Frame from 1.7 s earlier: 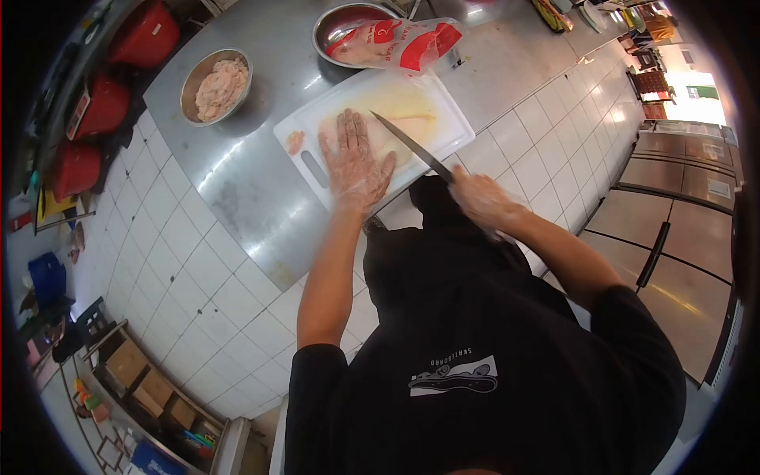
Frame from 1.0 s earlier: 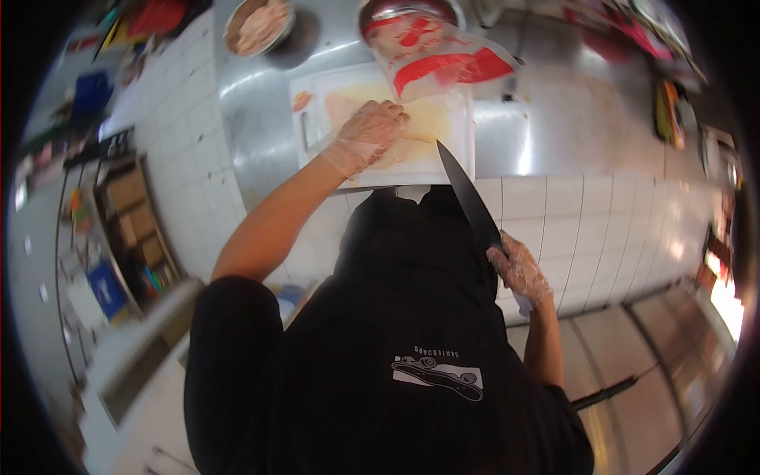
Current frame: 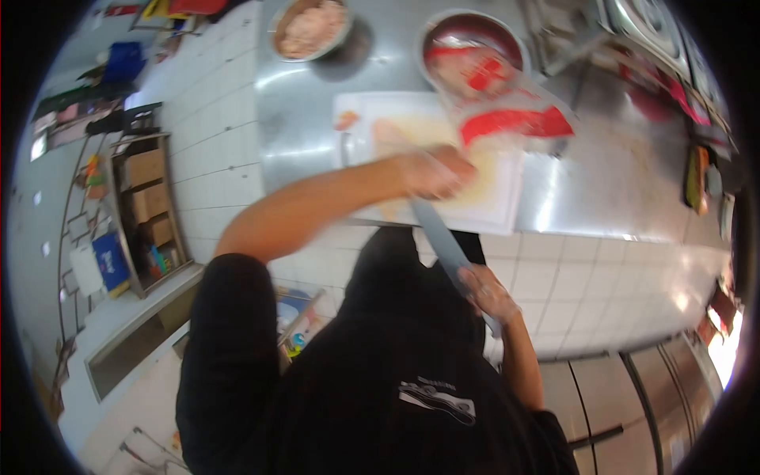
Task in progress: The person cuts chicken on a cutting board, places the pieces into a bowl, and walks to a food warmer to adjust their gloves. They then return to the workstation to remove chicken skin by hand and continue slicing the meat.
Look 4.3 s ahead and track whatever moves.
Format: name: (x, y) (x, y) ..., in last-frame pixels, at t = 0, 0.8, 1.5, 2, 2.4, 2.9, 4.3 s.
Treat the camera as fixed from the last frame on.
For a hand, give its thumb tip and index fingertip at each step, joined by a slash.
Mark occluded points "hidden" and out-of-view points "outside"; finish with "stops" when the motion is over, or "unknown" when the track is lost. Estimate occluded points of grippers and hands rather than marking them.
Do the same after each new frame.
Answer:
large kitchen knife with white handle: (451, 253) (450, 260) (489, 164) stops
large flat piece of raw chicken: (389, 142) (389, 142) (391, 173) (391, 170) (390, 171) (381, 174) (430, 169)
small slice of raw chicken: (457, 178) (124, 22) hidden hidden hidden hidden hidden
left hand: (453, 197)/(462, 189) (115, 64)/(107, 28) (374, 159)/(376, 132) (379, 131)/(382, 122) (373, 136)/(373, 126) (364, 153)/(373, 153) (401, 188)/(410, 161)
right hand: (464, 267)/(462, 277) (460, 275)/(467, 292) (498, 194)/(507, 181) (407, 160)/(410, 139) (389, 133)/(394, 125) (392, 179)/(396, 175) (459, 194)/(459, 173)

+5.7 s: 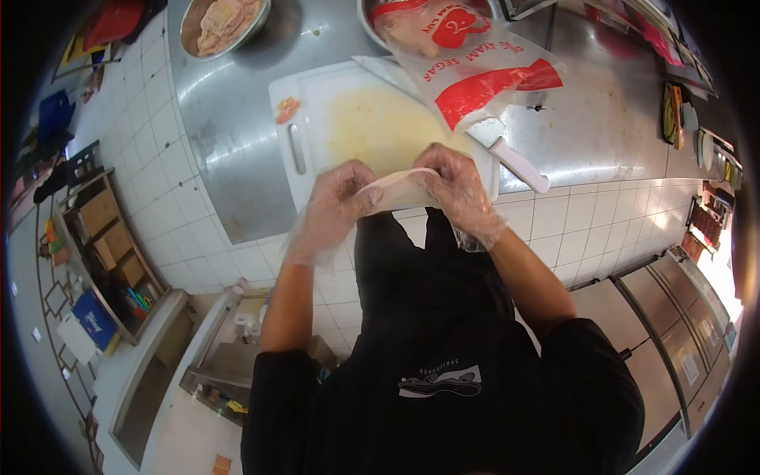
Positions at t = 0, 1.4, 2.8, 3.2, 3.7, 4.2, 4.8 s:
large kitchen knife with white handle: (469, 123) (498, 130) (389, 138) (391, 148) (386, 130) (389, 137) (387, 125)
large flat piece of raw chicken: (399, 189) (404, 154) (392, 145) (384, 153) stops
left hand: (380, 190)/(374, 192) (333, 129)/(316, 94) (373, 179)/(372, 125) (371, 180)/(370, 127) (371, 183)/(370, 130) (368, 184)/(369, 135) (369, 184)/(369, 136)
right hand: (418, 176)/(417, 175) (519, 159)/(512, 124) (397, 185)/(412, 169) (397, 190)/(413, 173) (393, 172)/(406, 158) (391, 177)/(408, 156) (393, 161)/(408, 154)

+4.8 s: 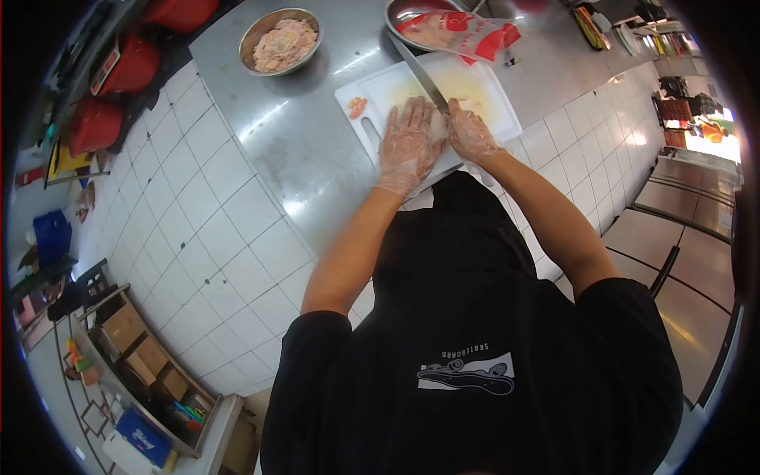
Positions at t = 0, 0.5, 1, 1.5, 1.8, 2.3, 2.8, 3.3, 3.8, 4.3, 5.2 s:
large kitchen knife with white handle: (437, 99) (434, 96) (440, 103) (432, 100) (465, 111) (526, 122) (478, 122) (481, 126) (532, 118) (518, 109) (471, 88)
large flat piece of raw chicken: (442, 119) (440, 118) (448, 111) (456, 113) (486, 112) (469, 112) (458, 119) (465, 110) (477, 110) (475, 114) (283, 33)
left hand: (442, 142)/(430, 106) (436, 142)/(431, 113) (438, 117)/(430, 114) (441, 108)/(437, 113) (474, 113)/(462, 117) (465, 112)/(457, 107) (430, 117)/(429, 124) (424, 108)/(422, 114) (477, 113)/(461, 95) (477, 112)/(469, 113) (274, 69)/(256, 61)
right hand: (449, 124)/(455, 118) (444, 128)/(447, 116) (456, 130)/(458, 121) (451, 124)/(449, 111) (487, 133)/(483, 119) (543, 136)/(536, 126) (498, 132)/(496, 128) (499, 137)/(497, 136) (544, 128)/(540, 131) (535, 118)/(528, 113) (503, 48)/(497, 43)

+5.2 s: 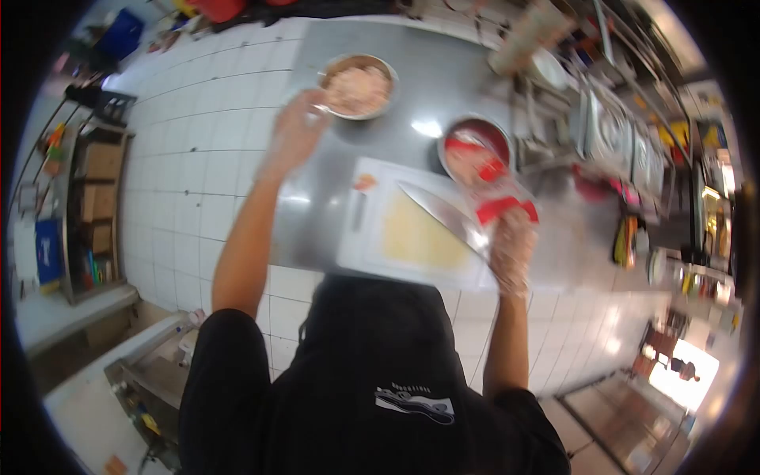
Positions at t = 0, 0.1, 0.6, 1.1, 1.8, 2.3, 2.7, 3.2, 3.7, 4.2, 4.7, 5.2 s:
left hand: (325, 113)/(320, 95) (305, 131)/(300, 114) (124, 241)/(105, 227) (232, 263)/(236, 252) (304, 338)/(306, 337) (309, 308)/(313, 304) (219, 343)/(213, 336) unknown
right hand: (504, 222)/(501, 215) (498, 225)/(493, 224) (486, 184)/(484, 163) (483, 158)/(480, 139) (647, 368)/(655, 363) (585, 388)/(582, 382) (414, 359)/(407, 348) (306, 375)/(296, 361) (288, 383)/(278, 369) (298, 378)/(288, 363) (293, 370)/(284, 356) (176, 314)/(127, 269)

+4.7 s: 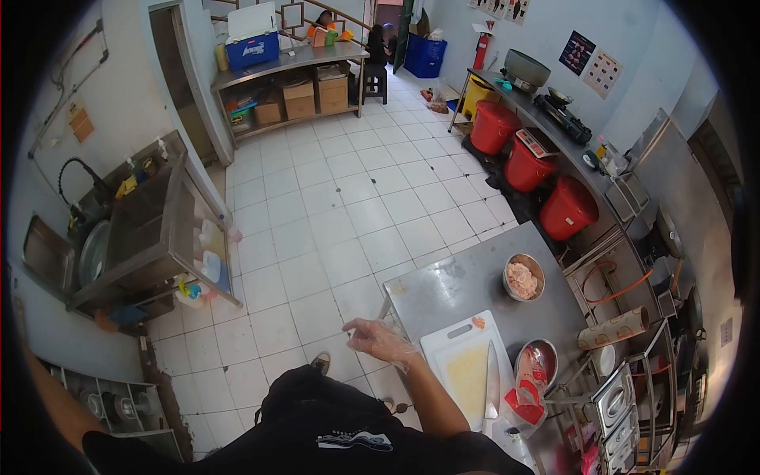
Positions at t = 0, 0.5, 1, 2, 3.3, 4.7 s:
right hand: (350, 342)/(348, 331) (466, 240)/(478, 202) (315, 341)/(306, 310) (352, 351)/(345, 344) (351, 353)/(343, 344) (416, 342)/(419, 335)

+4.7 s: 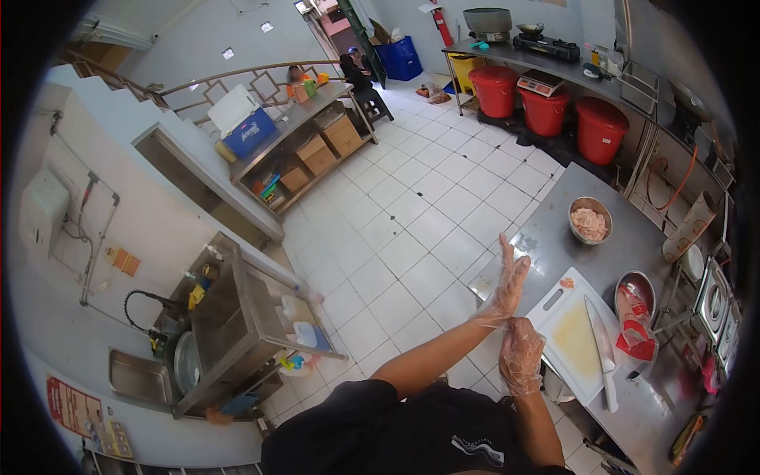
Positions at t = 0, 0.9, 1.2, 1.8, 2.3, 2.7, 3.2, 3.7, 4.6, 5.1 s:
left hand: (526, 261)/(498, 233) (523, 247)/(554, 254) (518, 243)/(556, 253) (566, 260)/(620, 279) (528, 284)/(577, 286) (546, 299)/(568, 276) (566, 317)/(579, 289) (576, 330)/(580, 290) (523, 335)/(521, 331) (514, 346)/(509, 341)
right hand: (511, 330)/(511, 322) (503, 358)/(500, 349) (499, 368)/(504, 358) (555, 328)/(540, 299) (536, 339)/(518, 319) (521, 355)/(523, 311) (511, 342)/(547, 314) (505, 340)/(544, 319) (618, 330)/(617, 326) (623, 311)/(623, 307)

